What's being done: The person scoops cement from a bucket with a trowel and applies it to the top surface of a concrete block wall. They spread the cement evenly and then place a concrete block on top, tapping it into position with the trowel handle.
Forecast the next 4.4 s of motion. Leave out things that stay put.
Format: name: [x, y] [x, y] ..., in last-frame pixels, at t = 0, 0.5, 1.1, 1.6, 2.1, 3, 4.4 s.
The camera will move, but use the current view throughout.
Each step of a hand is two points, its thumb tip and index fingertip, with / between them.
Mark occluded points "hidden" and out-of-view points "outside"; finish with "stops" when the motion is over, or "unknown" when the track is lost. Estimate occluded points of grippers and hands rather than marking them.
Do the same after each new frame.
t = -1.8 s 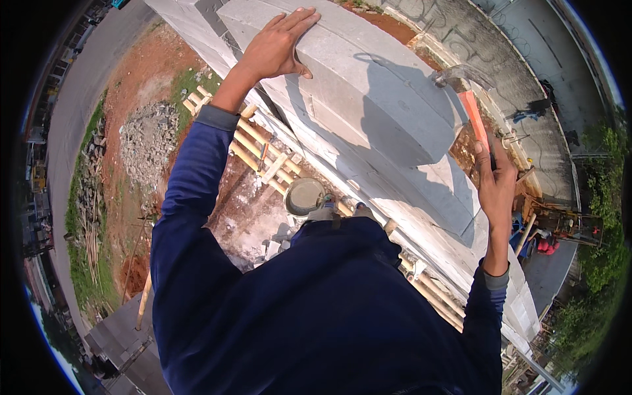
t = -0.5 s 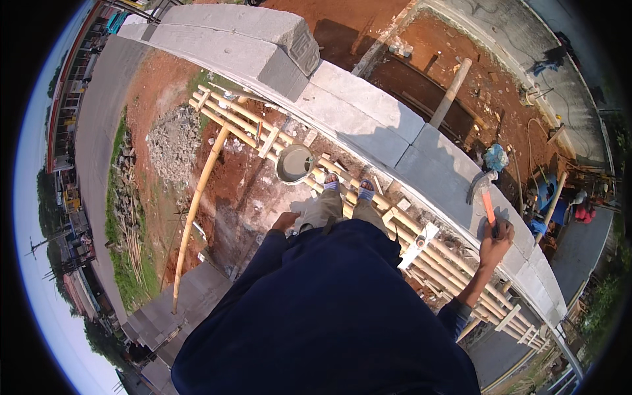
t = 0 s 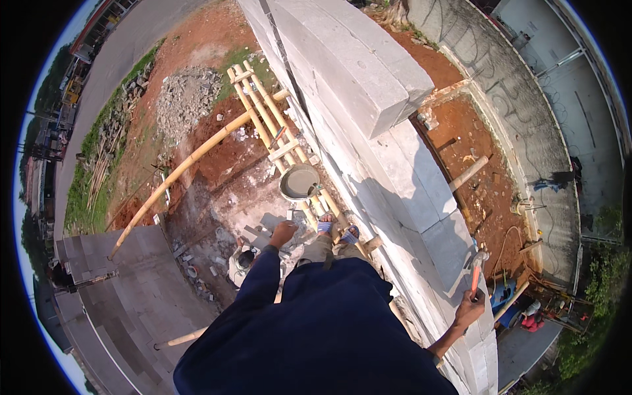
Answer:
claw hammer with orange and black handle: [476, 278] [408, 56] [390, 49] stops
round-bladed trowel with green handle: hidden hidden [309, 184] [309, 184] [301, 176] [298, 183] [447, 187]
left hand: [298, 228]/[294, 224] [297, 240]/[299, 239] [292, 264]/[291, 266] [335, 268]/[321, 263] [323, 259]/[316, 258] [331, 265]/[320, 258] [287, 244]/[290, 244]
right hand: [472, 287]/[475, 287] [428, 75]/[430, 61] [358, 170]/[354, 171] [327, 202]/[324, 192] [313, 182]/[315, 181] [310, 205]/[313, 204] [440, 215]/[444, 221]

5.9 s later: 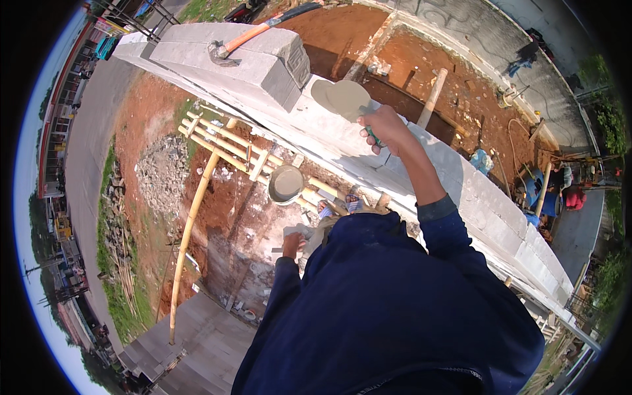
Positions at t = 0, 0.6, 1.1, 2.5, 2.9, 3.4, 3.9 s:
round-bladed trowel with green handle: [353, 105] [439, 140] [445, 148] [292, 181] [294, 187] [274, 189] [313, 147]
left hand: [299, 234]/[300, 232] [303, 227]/[305, 227] [300, 227]/[301, 226] [346, 233]/[335, 245] [339, 234]/[328, 246] [335, 235]/[330, 246] [319, 268]/[319, 267]
right hand: [358, 120]/[361, 127] [442, 188]/[448, 180] [447, 193]/[456, 178] [303, 183]/[304, 179] [300, 190]/[305, 185] [291, 199]/[294, 192] [337, 172]/[353, 174]

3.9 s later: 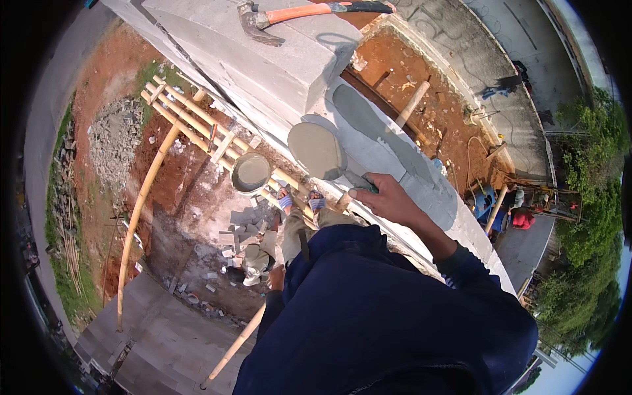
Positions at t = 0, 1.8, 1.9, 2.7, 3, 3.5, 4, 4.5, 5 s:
round-bladed trowel with green handle: [325, 158] [449, 225] [450, 223] [353, 122] [356, 120] [349, 120] [414, 201] [462, 241] [462, 227]
left hand: [283, 265]/[283, 264] [255, 213]/[255, 215] [257, 215]/[257, 216] [271, 237]/[272, 236] [275, 236]/[278, 238] [269, 226]/[271, 228] [262, 218]/[263, 220] [264, 202]/[261, 203] [260, 189]/[259, 190]
right hand: [350, 193]/[361, 194] [446, 257]/[455, 251] [446, 257]/[455, 250] [367, 159]/[375, 143] [367, 164]/[375, 149] [361, 132]/[367, 148] [426, 221]/[424, 222] [461, 268]/[458, 269] [451, 260]/[461, 253]

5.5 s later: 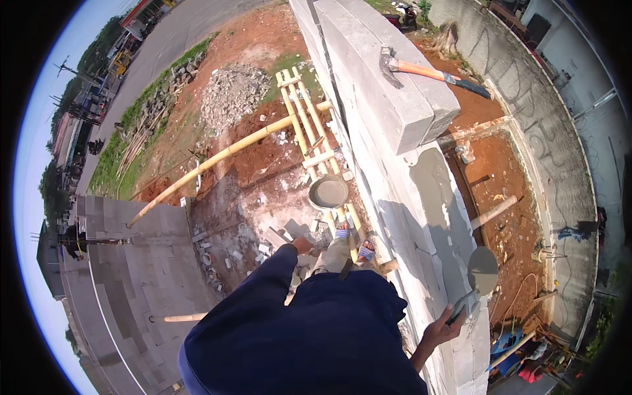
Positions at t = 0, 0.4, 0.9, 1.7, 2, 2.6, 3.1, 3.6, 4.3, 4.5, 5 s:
round-bladed trowel with green handle: [480, 277] [350, 198] [340, 192] [336, 191] [427, 258] [474, 343] [478, 307] [469, 333] [461, 284] [464, 315] [454, 309]
left hand: [312, 248]/[310, 247] [351, 266]/[337, 265] [345, 263]/[332, 266] [312, 247]/[310, 248] [298, 245]/[297, 246] [336, 216]/[335, 218] [337, 219]/[335, 221] [330, 221]/[325, 221] [341, 207]/[338, 209] [331, 211]/[330, 210] [341, 207]/[338, 209]
right hand: [452, 305]/[464, 302] [359, 215]/[366, 215] [339, 200]/[345, 200] [353, 226]/[358, 218] [421, 303]/[421, 300] [448, 363]/[454, 365] [447, 331]/[460, 332] [455, 347]/[443, 343] [435, 294]/[431, 302] [446, 326]/[434, 331] [435, 322]/[421, 321]

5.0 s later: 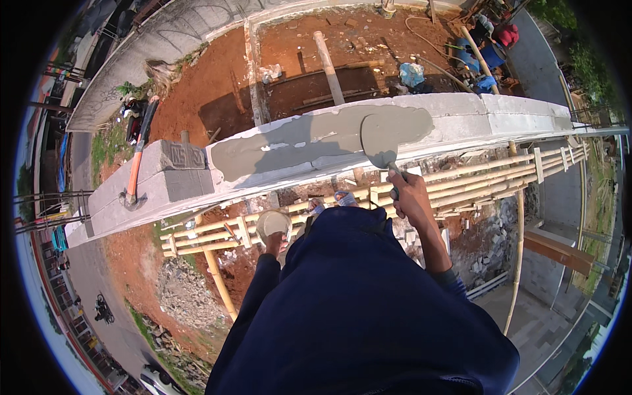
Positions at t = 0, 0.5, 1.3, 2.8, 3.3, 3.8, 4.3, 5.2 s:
round-bladed trowel with green handle: [381, 146] [245, 167] [297, 150] [273, 225] [281, 221] [254, 240] [223, 181] [184, 189]
left hand: [281, 232]/[284, 234] [298, 247]/[297, 245] [301, 250]/[305, 249] [342, 235]/[336, 248] [335, 239]/[332, 249] [334, 261]/[328, 258] [189, 243]/[162, 241] [164, 212]/[140, 192]
right hand: [391, 172]/[390, 185] [262, 180]/[277, 185] [325, 174]/[326, 157] [289, 220]/[287, 215] [290, 223]/[291, 216] [283, 248]/[288, 243] [251, 209]/[253, 206] [176, 243]/[185, 219]

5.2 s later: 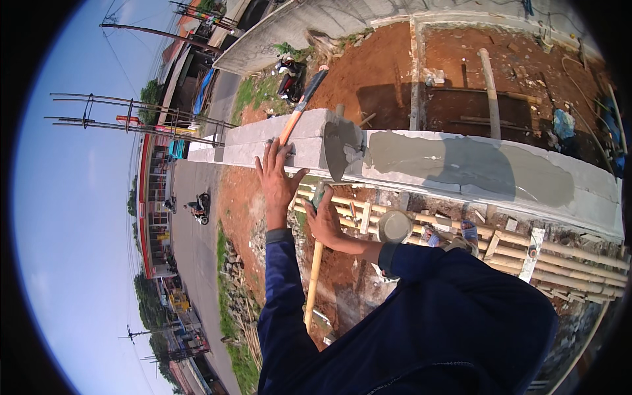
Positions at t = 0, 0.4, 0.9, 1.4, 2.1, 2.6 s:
round-bladed trowel with green handle: [334, 160] [320, 176] [372, 171] [348, 162] [307, 176] [380, 234]
left hand: [305, 172]/[289, 145] [269, 186]/[253, 155] [330, 267]/[313, 259] [400, 318]/[399, 313] [397, 300]/[391, 301] [429, 295]/[423, 294]
right hand: [305, 202]/[324, 186] [295, 210]/[315, 194] [339, 210]/[348, 207] [322, 194]/[330, 194] [304, 222]/[313, 191] [404, 237]/[405, 224]

